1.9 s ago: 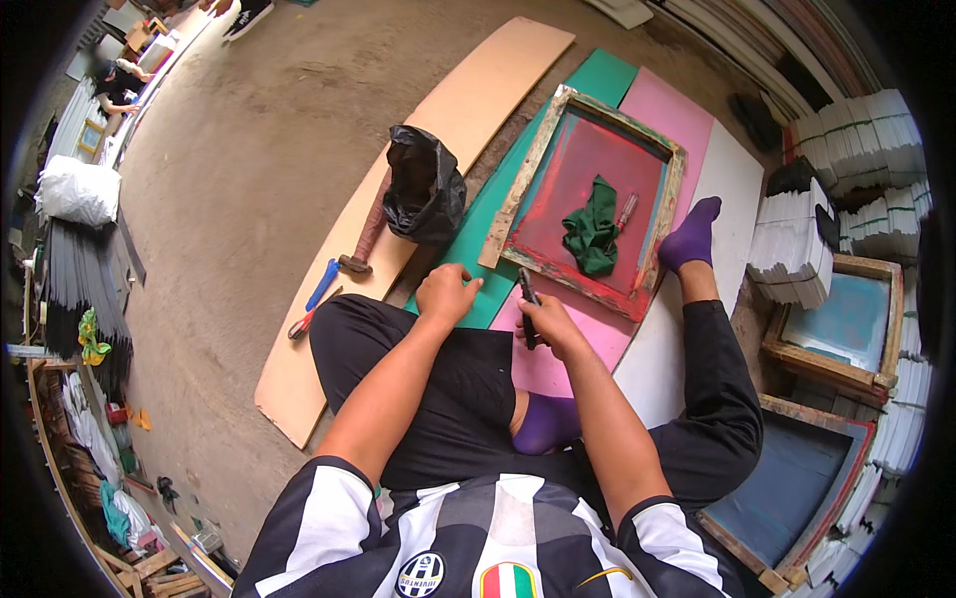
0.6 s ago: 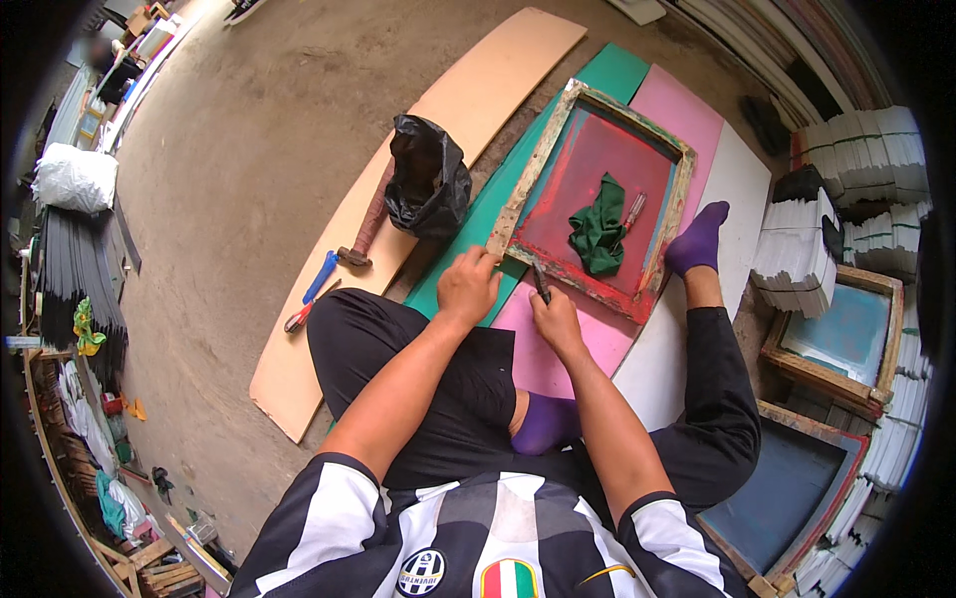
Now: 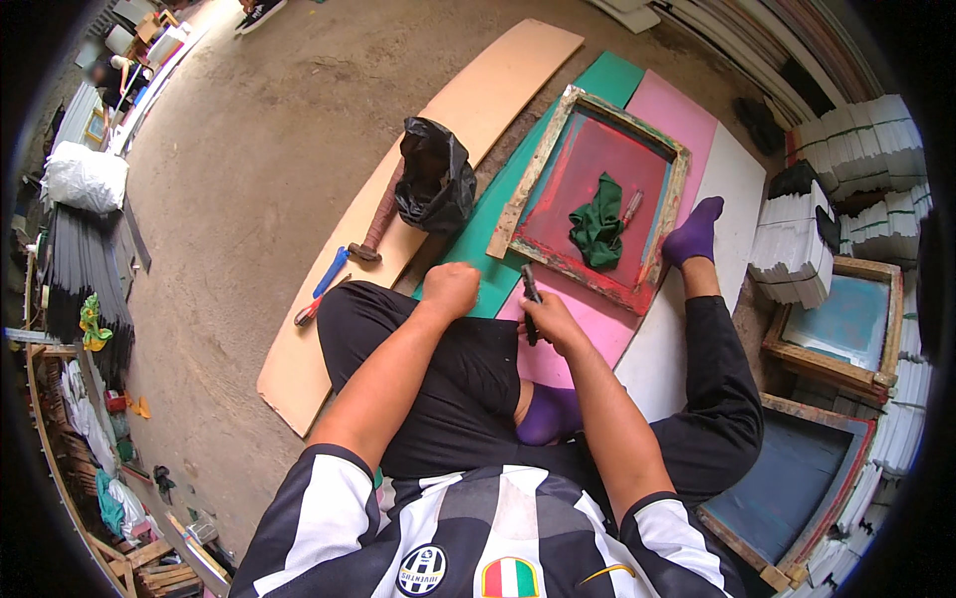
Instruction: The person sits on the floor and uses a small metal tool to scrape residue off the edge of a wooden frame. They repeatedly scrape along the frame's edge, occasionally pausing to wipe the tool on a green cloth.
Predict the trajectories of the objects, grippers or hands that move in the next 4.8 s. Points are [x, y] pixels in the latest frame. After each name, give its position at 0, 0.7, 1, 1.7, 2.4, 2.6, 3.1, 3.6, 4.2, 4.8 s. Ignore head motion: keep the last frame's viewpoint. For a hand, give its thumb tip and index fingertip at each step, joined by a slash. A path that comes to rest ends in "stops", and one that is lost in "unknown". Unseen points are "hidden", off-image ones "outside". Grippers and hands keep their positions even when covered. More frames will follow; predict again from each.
black pliers: [530, 298] [541, 284] [541, 286] [515, 301] [530, 281] [535, 282] [532, 285] [510, 311] [536, 281] [534, 276]
left hand: [468, 284]/[468, 285] [494, 286]/[482, 278] [501, 287]/[489, 279] [497, 283]/[496, 277] [492, 292]/[475, 283] [496, 290]/[482, 281] [498, 284]/[488, 276] [483, 282]/[484, 281] [492, 286]/[479, 276] [497, 283]/[487, 273]
right hand: [520, 300]/[521, 305] [529, 282]/[535, 293] [530, 283]/[536, 297] [508, 311]/[515, 315] [518, 280]/[522, 285] [520, 279]/[525, 284] [524, 286]/[534, 290] [502, 316]/[505, 320] [525, 274]/[530, 282] [525, 277]/[535, 282]

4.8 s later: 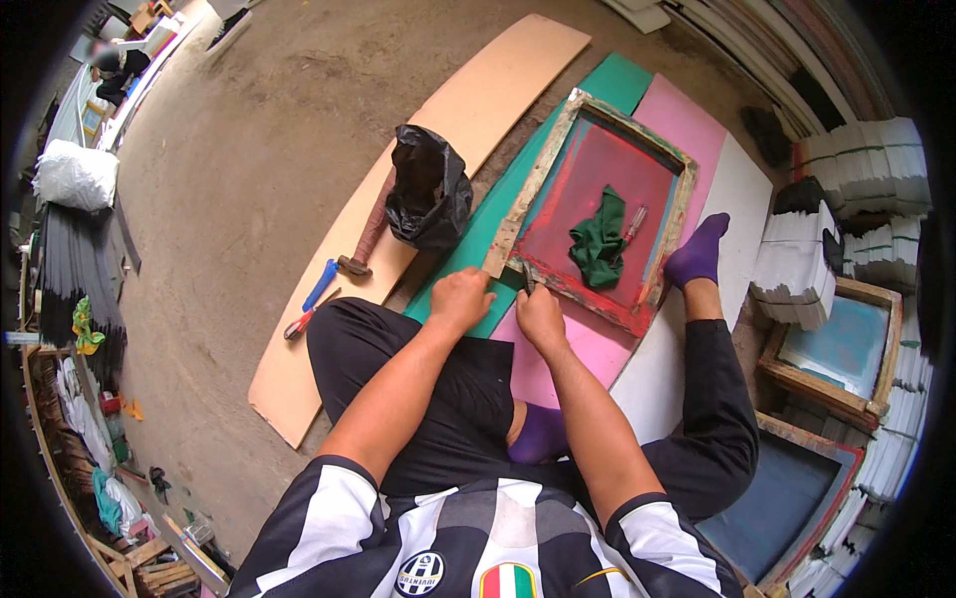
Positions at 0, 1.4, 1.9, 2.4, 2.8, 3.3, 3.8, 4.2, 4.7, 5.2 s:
black pliers: [532, 289] [525, 292] [522, 288] [502, 299] [481, 321] [503, 332] [592, 253] [585, 229] [596, 311] [596, 311]
small screwdriver with clear red handle: [633, 226] [633, 226] [633, 226] [633, 226] [633, 226] [633, 226] [633, 226] [633, 226] [630, 232] [654, 263]
left hand: [493, 296]/[483, 285] [492, 296]/[477, 274] [493, 295]/[479, 279] [473, 279]/[469, 282] [469, 289]/[466, 297] [472, 293]/[455, 293] [505, 261]/[481, 233] [516, 245]/[491, 224] [511, 243]/[489, 227] [507, 240]/[490, 228]
right hand: [523, 290]/[533, 294] [513, 278]/[521, 288] [513, 282]/[519, 302] [495, 300]/[506, 304] [476, 328]/[488, 333] [493, 329]/[501, 330] [578, 264]/[600, 249] [576, 238]/[594, 235] [630, 236]/[626, 228] [643, 267]/[655, 273]

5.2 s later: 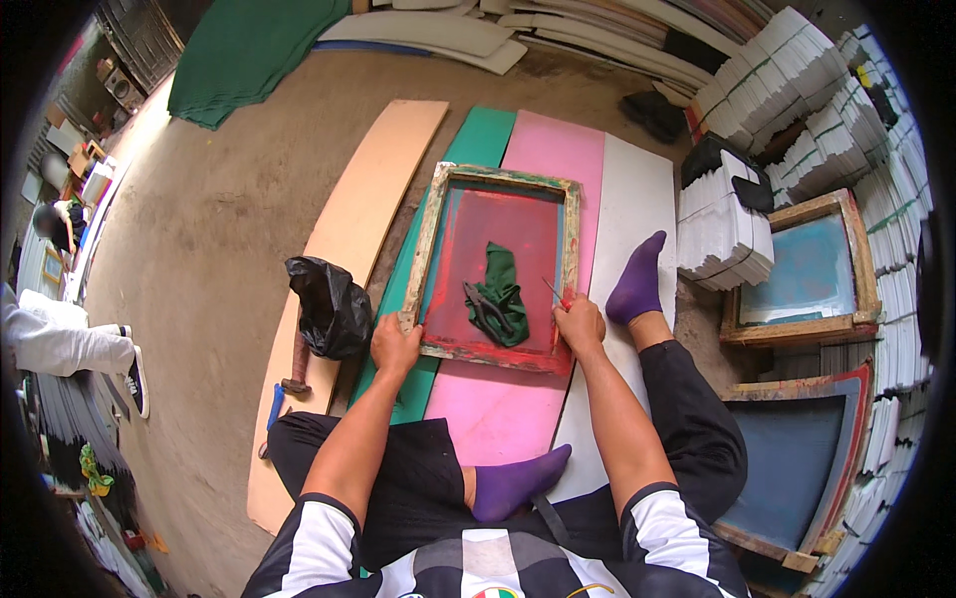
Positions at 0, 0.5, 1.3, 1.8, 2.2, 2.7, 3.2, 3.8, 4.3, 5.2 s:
wooden screen-printing frame with red mesh: [496, 266] [515, 310] [537, 321] [525, 330] [521, 322] stops
small screwdriver with clear red handle: [560, 299] [586, 345] [486, 382] [474, 391] [477, 395] [474, 391] [476, 390] [467, 390] [456, 393] [468, 390]
left hand: [419, 328]/[401, 322] [443, 380]/[423, 370] [466, 384]/[448, 371] [453, 382]/[445, 381] [437, 389]/[438, 396] stops
right hand: [556, 305]/[572, 305] [582, 353]/[594, 349] [491, 383]/[499, 365] [483, 391]/[478, 373] [487, 401]/[482, 388] [490, 404]/[487, 389] [491, 395]/[491, 388] [492, 407]/[475, 391] [485, 417]/[471, 394] [498, 400]/[480, 387]

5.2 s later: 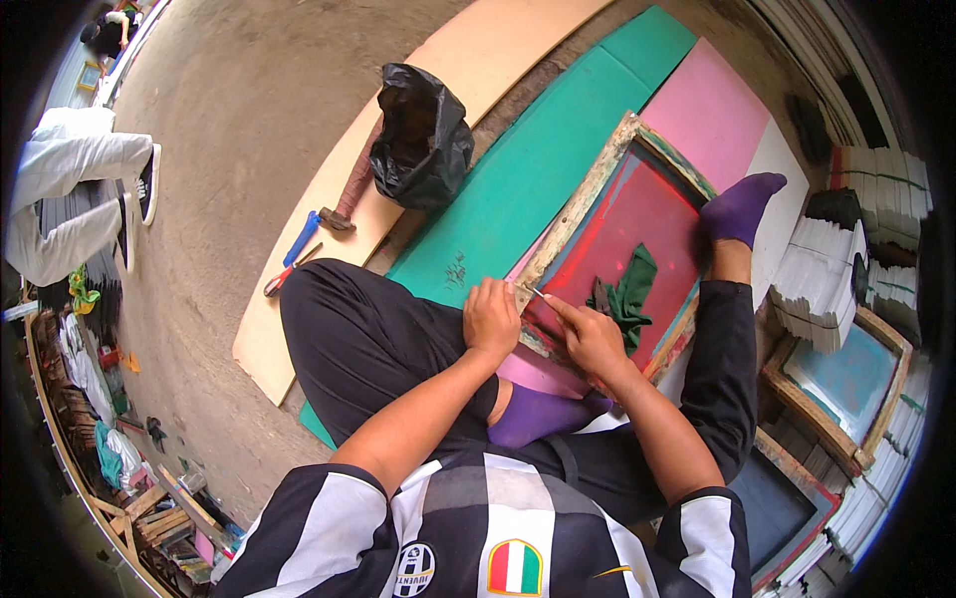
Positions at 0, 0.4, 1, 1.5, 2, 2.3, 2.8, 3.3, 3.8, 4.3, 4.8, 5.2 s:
small screwdriver with clear red handle: [545, 300] [546, 300] [550, 302] [536, 295] [550, 302] [548, 301] [547, 299] [553, 296] [558, 283] [551, 281] stops
right hand: [565, 322]/[552, 299] [560, 313]/[547, 292] [562, 320]/[553, 297] [553, 320]/[538, 295] [558, 326]/[554, 301] [557, 329]/[553, 303] [553, 320]/[553, 295] [566, 318]/[558, 297] [567, 303]/[563, 285] [561, 314]/[558, 281] [561, 314]/[557, 282] [556, 303]/[553, 283]

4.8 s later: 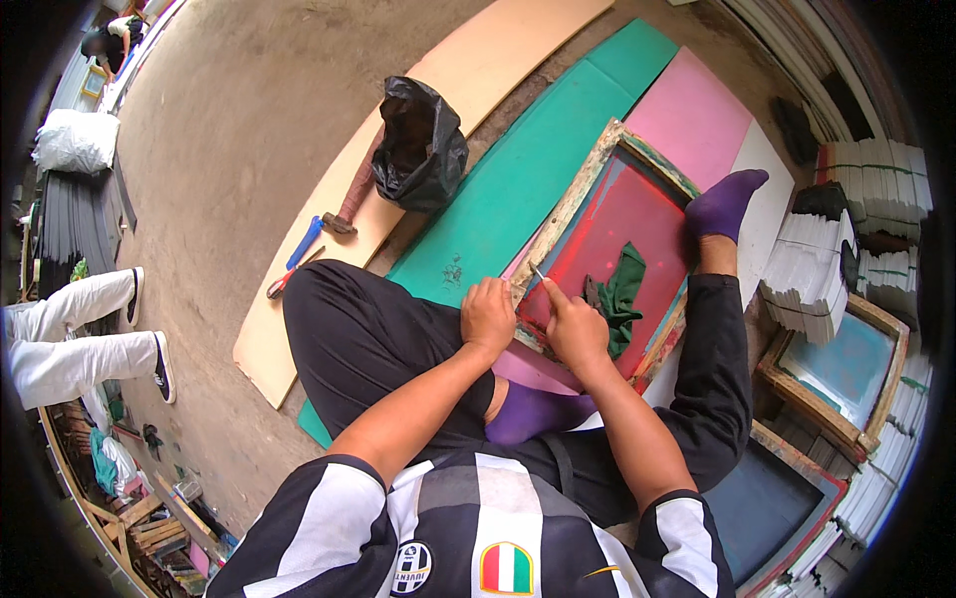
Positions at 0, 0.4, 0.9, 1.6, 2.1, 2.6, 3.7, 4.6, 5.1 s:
black pliers: [593, 296] [593, 296] [593, 296] [593, 296] [593, 296] [593, 296] [637, 271] stops
small screwdriver with clear red handle: [545, 281] [543, 281] [549, 283] [549, 281] [548, 281] [581, 296] [545, 283] [550, 287] [553, 264]
crumpled green cloth: [620, 295] [620, 295] [620, 295] [620, 295] [620, 295] [623, 281] [652, 261] stops
left hand: [508, 283]/[503, 289] [505, 281]/[500, 287] [509, 280]/[503, 286] [507, 280]/[501, 286] [506, 279]/[501, 286] [507, 276]/[502, 283] [509, 278]/[506, 276] [517, 281]/[507, 271] [526, 290]/[506, 268]
right hand: [555, 312]/[550, 282] [550, 303]/[546, 283] [552, 295]/[550, 275] [555, 292]/[551, 270] [554, 286]/[543, 275] [578, 311]/[602, 296] [550, 311]/[549, 288] [556, 300]/[550, 281] [557, 292]/[560, 263]

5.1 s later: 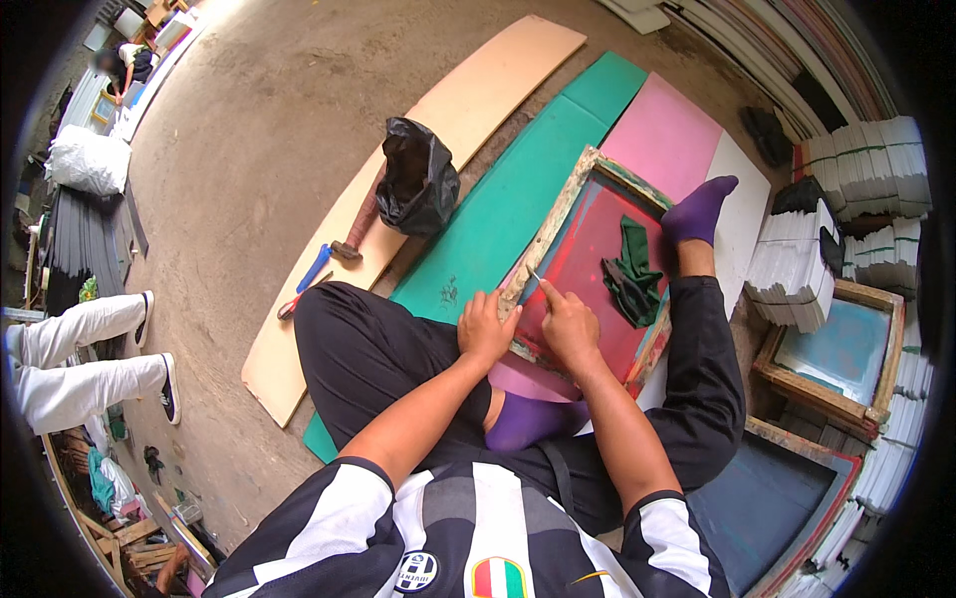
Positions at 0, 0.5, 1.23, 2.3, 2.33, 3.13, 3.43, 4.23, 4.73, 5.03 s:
small screwdriver with clear red handle: [541, 283] [535, 283] [546, 268] [547, 274] [548, 273] [546, 268] [550, 273] [554, 256] stops
right hand: [546, 308]/[547, 282] [545, 310]/[541, 283] [554, 288]/[550, 269] [552, 287]/[549, 269] [552, 286]/[549, 269] [554, 285]/[553, 265] [559, 273]/[551, 285] [564, 275]/[561, 259] stops

